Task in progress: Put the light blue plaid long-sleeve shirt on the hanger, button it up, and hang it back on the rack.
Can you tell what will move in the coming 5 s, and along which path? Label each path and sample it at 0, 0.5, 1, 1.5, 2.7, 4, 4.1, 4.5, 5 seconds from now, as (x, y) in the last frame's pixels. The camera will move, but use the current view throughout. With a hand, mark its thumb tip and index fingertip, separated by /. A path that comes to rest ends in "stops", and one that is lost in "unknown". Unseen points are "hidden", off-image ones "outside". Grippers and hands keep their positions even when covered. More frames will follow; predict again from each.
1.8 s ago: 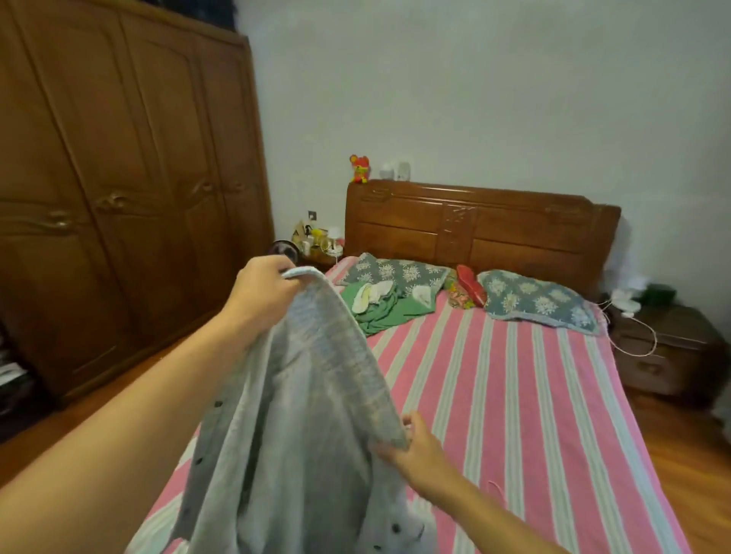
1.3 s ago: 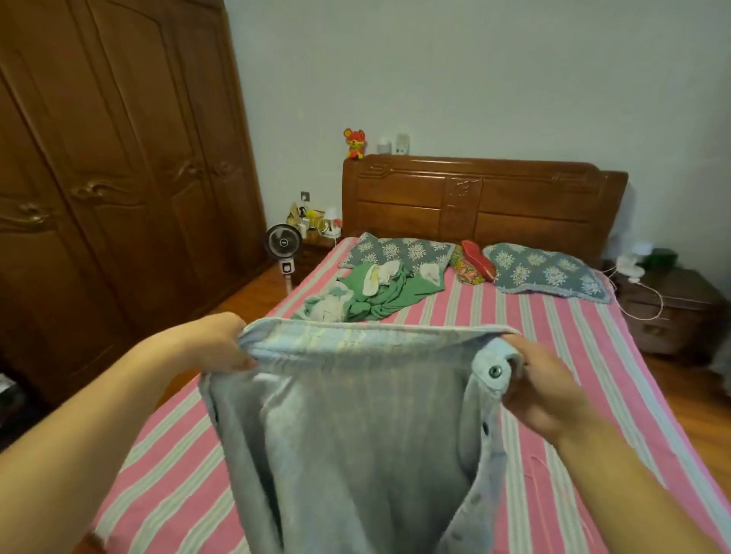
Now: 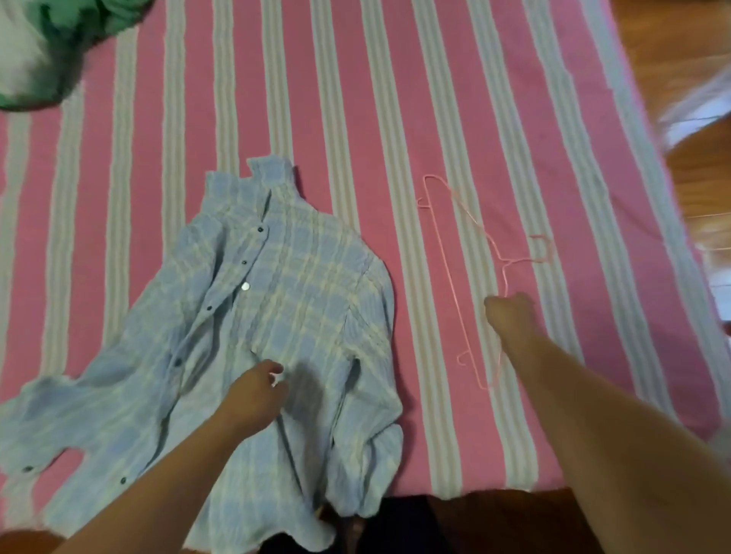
light blue plaid long-sleeve shirt: (257, 354) (267, 358) (253, 369) (205, 392) (202, 351) (226, 334) (226, 346) (186, 352) (219, 361)
pink wire hanger: (474, 274) (424, 222) (262, 283) (224, 269) (215, 236) (230, 183) stops
left hand: (283, 380)/(279, 368) (227, 326)/(218, 305) (115, 247)/(133, 264) (149, 406)/(172, 403) (143, 239)/(124, 251) (173, 283)/(167, 263) (151, 340)/(130, 312) (102, 402)/(87, 406) (131, 492)/(134, 467)
right hand: (491, 308)/(507, 308) (458, 216)/(449, 202) (332, 243)/(322, 264) (250, 251)/(249, 263) (183, 188)/(192, 205) (308, 270)/(316, 248) (329, 326)/(362, 315) (405, 357)/(409, 316) (304, 428)/(324, 426)

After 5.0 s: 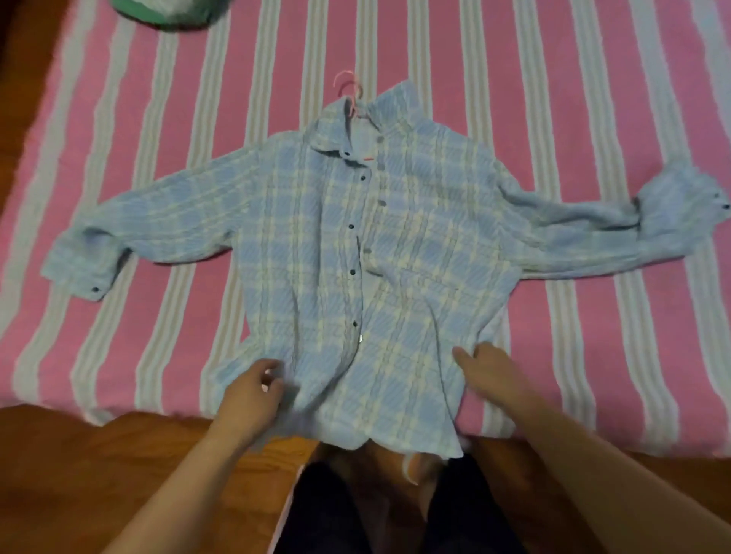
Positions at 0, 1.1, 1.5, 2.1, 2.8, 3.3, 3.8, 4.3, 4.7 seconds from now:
light blue plaid long-sleeve shirt: (365, 274) (357, 291) (357, 291) (359, 290) (369, 247) (366, 243) (373, 236) stops
left hand: (283, 378)/(278, 359) (334, 427)/(328, 426) (330, 405)/(331, 412) (332, 299)/(342, 301) (343, 193)/(340, 170) (343, 193)/(342, 172) (375, 161)/(368, 167) (377, 168)/(375, 172) (371, 165)/(370, 165)
right hand: (455, 345)/(464, 352) (368, 392)/(393, 390) (445, 410)/(429, 409) (398, 280)/(393, 279) (394, 161)/(403, 158) (398, 164)/(398, 174) (397, 167)/(398, 163) (406, 168)/(388, 160) (390, 162)/(388, 153)

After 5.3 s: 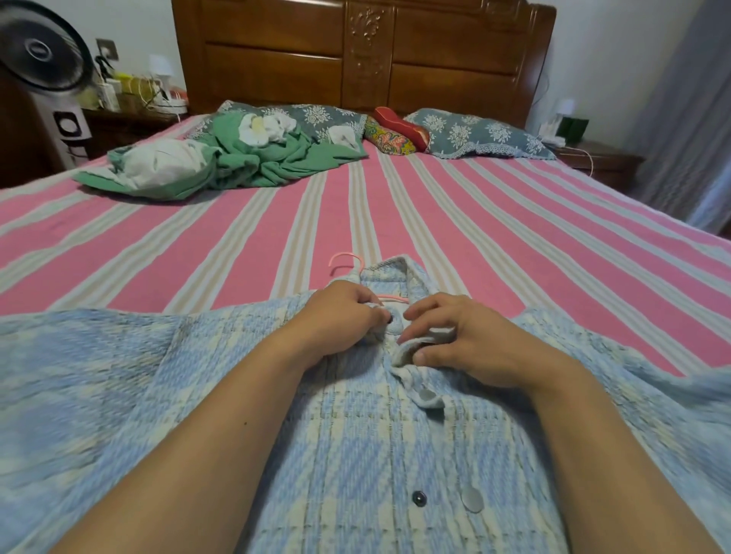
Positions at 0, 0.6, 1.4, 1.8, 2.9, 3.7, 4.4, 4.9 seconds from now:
light blue plaid long-sleeve shirt: (405, 463) (407, 464) (405, 468) (406, 465) (408, 462) (440, 513) (428, 522) (426, 523)
left hand: (391, 310)/(380, 323) (390, 320)/(392, 330) (403, 339)/(391, 329) (401, 336)/(393, 319) (404, 312)/(389, 284) (418, 375)/(363, 362) (402, 370)/(413, 386) (395, 375)/(410, 389)
right hand: (408, 356)/(398, 344) (392, 327)/(399, 315) (390, 328)/(390, 313) (395, 331)/(405, 322) (415, 305)/(446, 277) (451, 369)/(446, 388) (440, 367)/(430, 381) (414, 383)/(407, 380)

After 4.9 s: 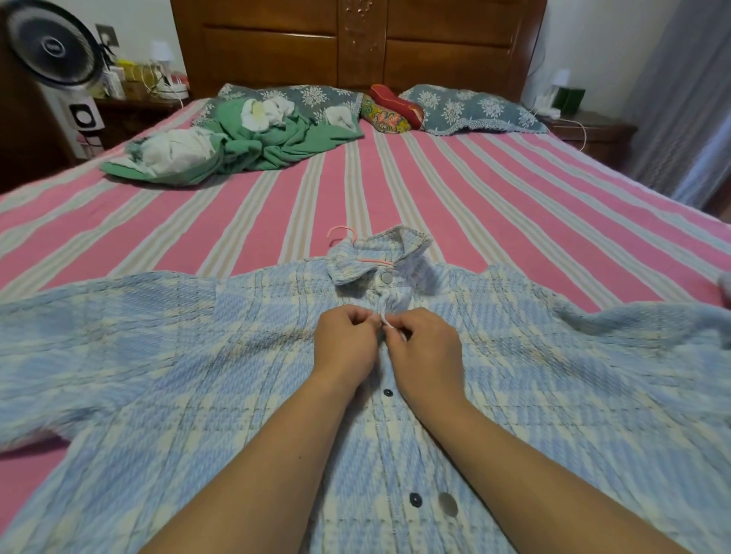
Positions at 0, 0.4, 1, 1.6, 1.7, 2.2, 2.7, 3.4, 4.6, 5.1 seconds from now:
light blue plaid long-sleeve shirt: (394, 411) (395, 410) (418, 496) (413, 487) (413, 487) (404, 485) (401, 483) (403, 471) outside outside
left hand: (374, 315)/(384, 324) (374, 326)/(383, 325) (382, 392)/(336, 398) (379, 398)/(383, 406) (381, 394)/(386, 403) (401, 401)/(402, 393) (386, 394)/(403, 393) (388, 409)/(389, 404) outside outside
right hand: (387, 320)/(383, 319) (388, 325)/(384, 330) (450, 435)/(439, 409) (432, 407)/(415, 401) (419, 409)/(397, 405) (415, 407)/(392, 402) (433, 416)/(399, 388) (405, 413)/(388, 396) outside outside

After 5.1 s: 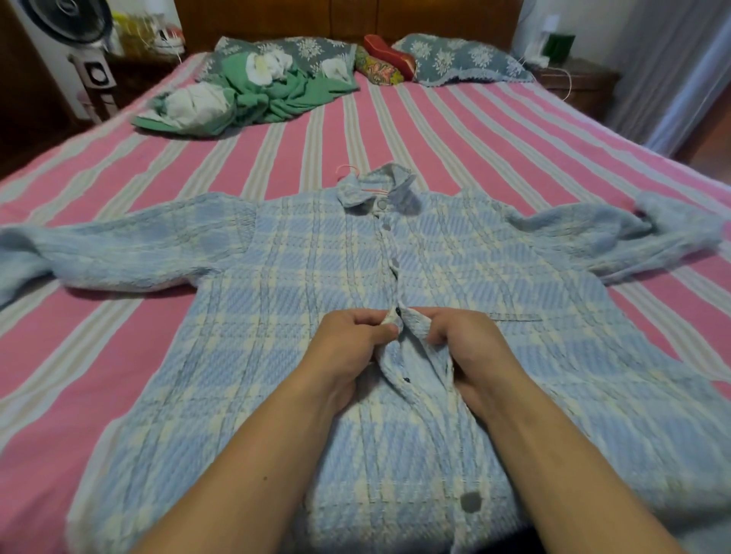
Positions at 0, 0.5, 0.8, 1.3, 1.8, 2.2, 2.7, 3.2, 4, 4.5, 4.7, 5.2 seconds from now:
light blue plaid long-sleeve shirt: (400, 326) (397, 325) (395, 322) (416, 339) (416, 346) (407, 345) (407, 342) (415, 352) (424, 364) (414, 371) stops
left hand: (395, 332)/(401, 327) (390, 333)/(394, 322) (394, 325)/(408, 324) (413, 360)/(400, 371) (405, 402)/(422, 408) (406, 400)/(426, 407) (422, 356)/(404, 408) (408, 353)/(394, 404) (366, 462)/(344, 495) (382, 526)/(395, 535) (387, 502)/(404, 525) (386, 510)/(381, 531)
right hand: (430, 353)/(396, 317) (419, 322)/(395, 307) (401, 329)/(381, 318) (477, 403)/(478, 406) (456, 402)/(417, 395) (454, 387)/(415, 373) (419, 434)/(399, 411) (393, 455)/(451, 435) (577, 458)/(572, 468) (425, 541)/(430, 544) (419, 522)/(411, 517) (413, 522)/(408, 528)

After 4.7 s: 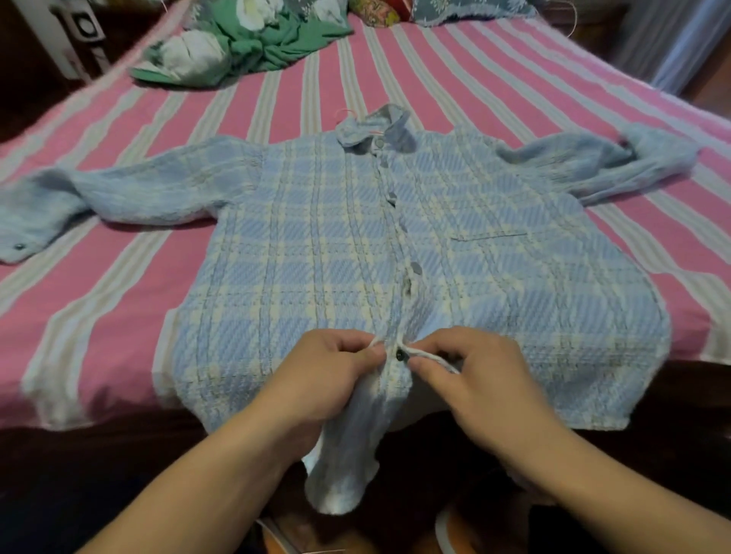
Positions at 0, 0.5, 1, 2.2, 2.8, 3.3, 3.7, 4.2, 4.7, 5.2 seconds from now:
light blue plaid long-sleeve shirt: (411, 263) (408, 264) (406, 266) (401, 266) (398, 257) (373, 243) (363, 235) (401, 267) (392, 270) (388, 269)
left hand: (386, 346)/(399, 359) (385, 355)/(382, 364) (402, 347)/(381, 326) (196, 307)/(173, 315) (129, 315)/(130, 314) (3, 242)/(21, 237) outside (326, 240)/(326, 215) (327, 234)/(323, 219) (477, 209)/(461, 228)
right hand: (410, 353)/(404, 352) (406, 360)/(402, 363) (442, 412)/(396, 387) (659, 312)/(667, 306) (436, 233)/(438, 201) (297, 242)/(313, 217) (308, 147)/(330, 150) (543, 225)/(540, 228) (504, 210)/(528, 187) (518, 211)/(513, 186)

